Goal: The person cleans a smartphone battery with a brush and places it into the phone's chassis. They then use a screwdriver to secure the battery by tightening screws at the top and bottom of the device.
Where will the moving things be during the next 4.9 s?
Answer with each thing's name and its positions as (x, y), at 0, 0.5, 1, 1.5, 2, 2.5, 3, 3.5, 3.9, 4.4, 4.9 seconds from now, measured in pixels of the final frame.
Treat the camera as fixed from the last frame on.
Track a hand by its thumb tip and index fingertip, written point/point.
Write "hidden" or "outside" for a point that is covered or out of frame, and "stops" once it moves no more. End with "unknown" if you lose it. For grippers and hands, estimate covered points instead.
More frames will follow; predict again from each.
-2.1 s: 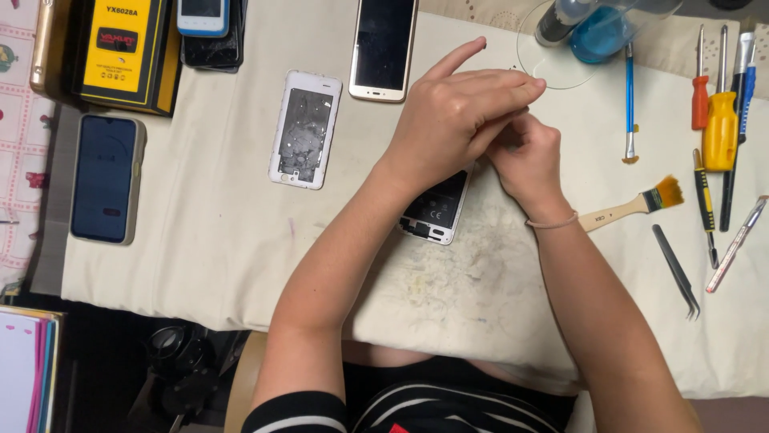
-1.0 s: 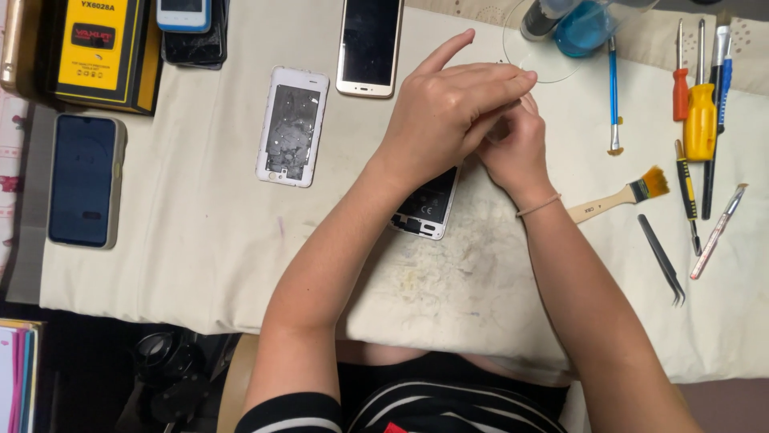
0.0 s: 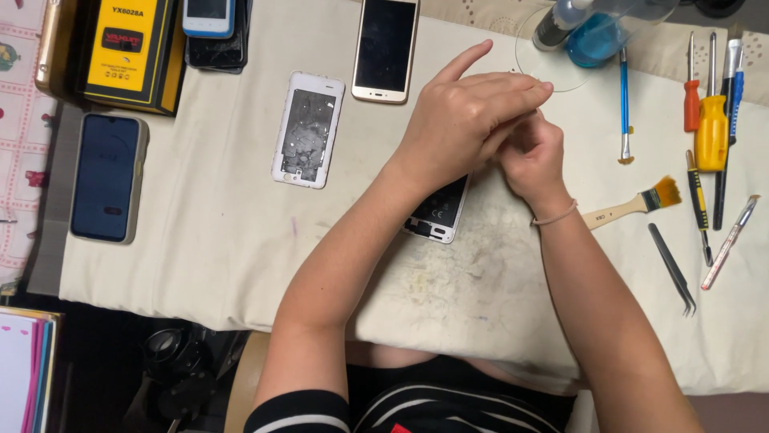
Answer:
white phone chassis with black battery: (442, 201) (442, 201) (453, 183) (463, 165) (445, 155) stops
black and yellow precision screwdriver: hidden hidden (579, 97) (572, 93) (577, 95) (573, 88) (571, 89) (572, 88) (570, 89) (569, 96) (555, 94)
left hand: (513, 97)/(545, 92) (513, 94)/(541, 86) (526, 158)/(474, 106) (468, 192)/(444, 150) (460, 169)/(452, 122) (465, 152)/(466, 137) (464, 152)/(467, 139) (463, 152)/(466, 139) (463, 152)/(465, 139) (461, 145)/(462, 128) (461, 150)/(463, 135)
right hand: (490, 136)/(495, 131) (497, 120)/(502, 118) (546, 91)/(547, 101) (551, 84)/(547, 84) (560, 85)/(549, 93) (546, 79)/(547, 81) (542, 79)/(543, 81) (545, 81)/(546, 83) (542, 81)/(544, 85) (541, 90)/(543, 94) (524, 90)/(530, 95)

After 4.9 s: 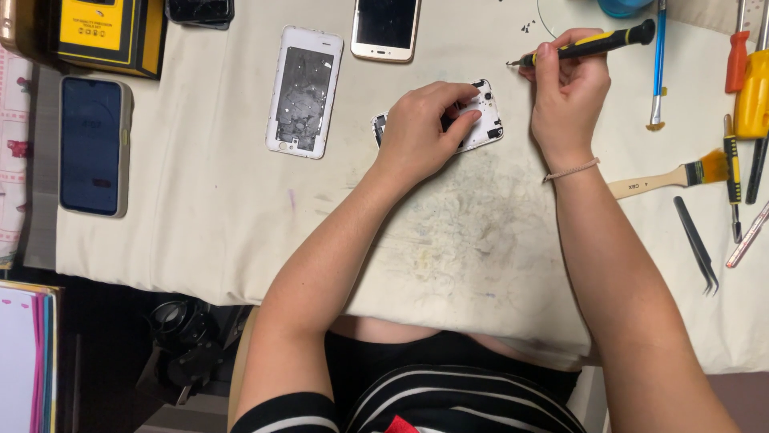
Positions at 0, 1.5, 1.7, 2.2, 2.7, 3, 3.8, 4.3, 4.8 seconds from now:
black and yellow precision screwdriver: (584, 47) (570, 70) (571, 71) (549, 80) (552, 81) (550, 81) (550, 81) (562, 77) (558, 76)
left hand: (473, 114)/(475, 97) (477, 111)/(479, 99) (473, 108)/(476, 99) (456, 101)/(461, 97) (467, 128)/(472, 131) (471, 129)/(472, 132) (468, 127)/(469, 131) (478, 127)/(478, 119) (474, 137)/(476, 114)
right hand: (547, 43)/(554, 49) (537, 67)/(540, 72) (538, 67)/(542, 74) (512, 80)/(519, 90) (516, 83)/(522, 90) (513, 83)/(519, 90) (516, 80)/(523, 88) (530, 74)/(534, 83) (522, 76)/(528, 84)

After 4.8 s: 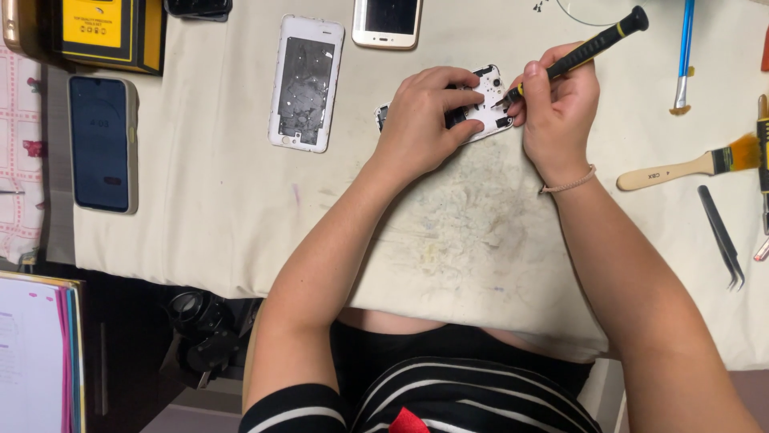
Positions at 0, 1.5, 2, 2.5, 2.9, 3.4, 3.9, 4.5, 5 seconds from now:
black and yellow precision screwdriver: (572, 60) (574, 63) (572, 67) (572, 67) (570, 69) (581, 60) (592, 49) stops
left hand: (482, 126)/(484, 102) (485, 111)/(485, 113) (485, 113)/(484, 115) (484, 113)/(483, 117) (483, 114)/(482, 118) (492, 126)/(481, 90) (492, 139)/(480, 75) (492, 140)/(474, 77) (482, 157)/(485, 97)
right hand: (533, 61)/(540, 69) (537, 60)/(543, 68) (535, 65)/(541, 70) (531, 66)/(538, 75) (524, 69)/(536, 77) (530, 59)/(548, 67) (548, 44)/(560, 54) (556, 41)/(564, 50) (549, 46)/(558, 58)

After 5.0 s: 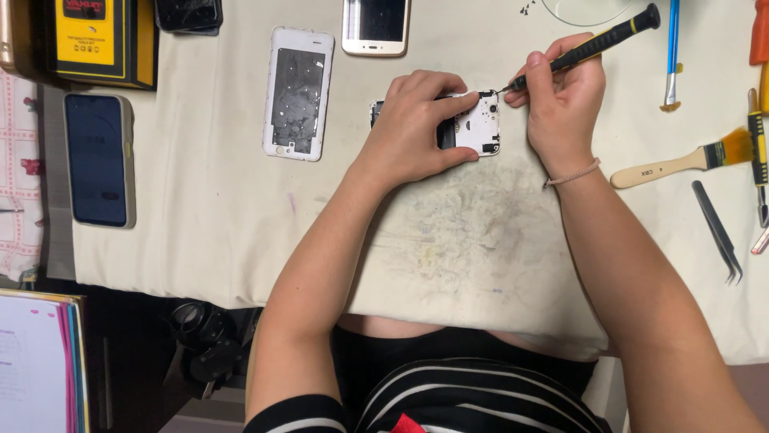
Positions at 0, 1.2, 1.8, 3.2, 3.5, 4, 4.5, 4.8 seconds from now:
black and yellow precision screwdriver: (580, 53) hidden hidden hidden hidden hidden (620, 42) (599, 34)
left hand: (475, 161)/(476, 101) (537, 52)/(574, 34) (544, 54)/(573, 41) (541, 53)/(574, 41) (538, 43)/(566, 37) (556, 48)/(571, 51) (505, 90)/(490, 24) (447, 138)/(464, 95)
right hand: (536, 49)/(545, 61) (514, 80)/(519, 84) (512, 74)/(520, 80) (525, 74)/(532, 89) (514, 85)/(513, 87) (517, 69)/(523, 69) (570, 28)/(558, 38) (555, 23)/(556, 11)

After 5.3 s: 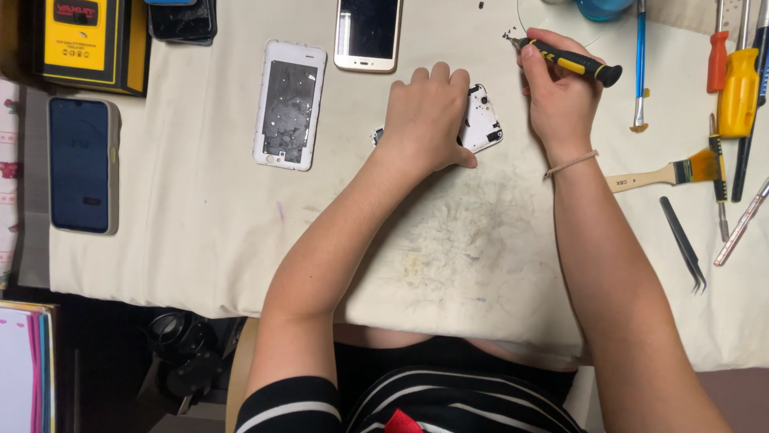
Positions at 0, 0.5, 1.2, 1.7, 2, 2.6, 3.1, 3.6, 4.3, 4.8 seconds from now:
black and yellow precision screwdriver: (567, 59) (586, 57) (578, 54) (570, 58) (570, 59) (576, 57) (574, 62) stops
left hand: (479, 164)/(453, 98) (474, 80)/(468, 66) (477, 88)/(477, 88) (471, 89)/(492, 92) (471, 91)/(492, 91) (472, 89)/(483, 81) (488, 100)/(488, 92) (492, 94)/(486, 100) (470, 94)/(444, 70) (456, 145)/(436, 98)
right hand: (529, 46)/(528, 34) (546, 41)/(538, 40) (538, 53)/(531, 71) (525, 59)/(522, 77) (523, 60)/(520, 78) (529, 55)/(525, 72) (528, 56)/(520, 73) (525, 58)/(517, 74) (526, 54)/(525, 67) (525, 51)/(521, 67)

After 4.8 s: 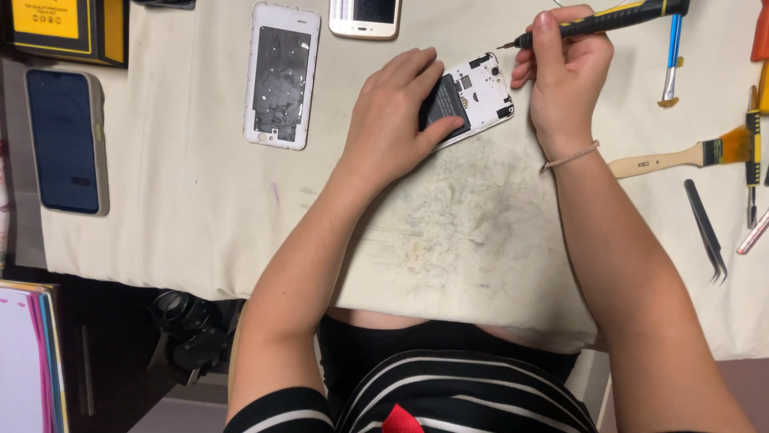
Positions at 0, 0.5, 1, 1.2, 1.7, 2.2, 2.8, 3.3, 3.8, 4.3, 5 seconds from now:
white phone chassis with black battery: (447, 106) (438, 108) (438, 108) (440, 102) (444, 98) (428, 81) (228, 43) (309, 49) (455, 100) stops
black and yellow precision screwdriver: (595, 23) hidden hidden hidden hidden hidden (647, 55) (635, 52) (549, 83) stops
left hand: (461, 120)/(440, 66) (506, 288)/(541, 213) (525, 235)/(518, 144) (503, 172)/(460, 89) (472, 139)/(429, 69) (407, 67)/(433, 76) (276, 31)/(210, 13) (204, 21)/(253, 1) (413, 63)/(443, 103) (413, 61)/(449, 89) (413, 60)/(450, 90)
right hand: (543, 10)/(537, 29) (541, 71)/(536, 92) (538, 34)/(532, 54) (534, 24)/(535, 44) (535, 20)/(529, 50) (575, 11)/(557, 34) (621, 16)/(631, 5) (614, 9)/outside (496, 60)/(504, 54) stops

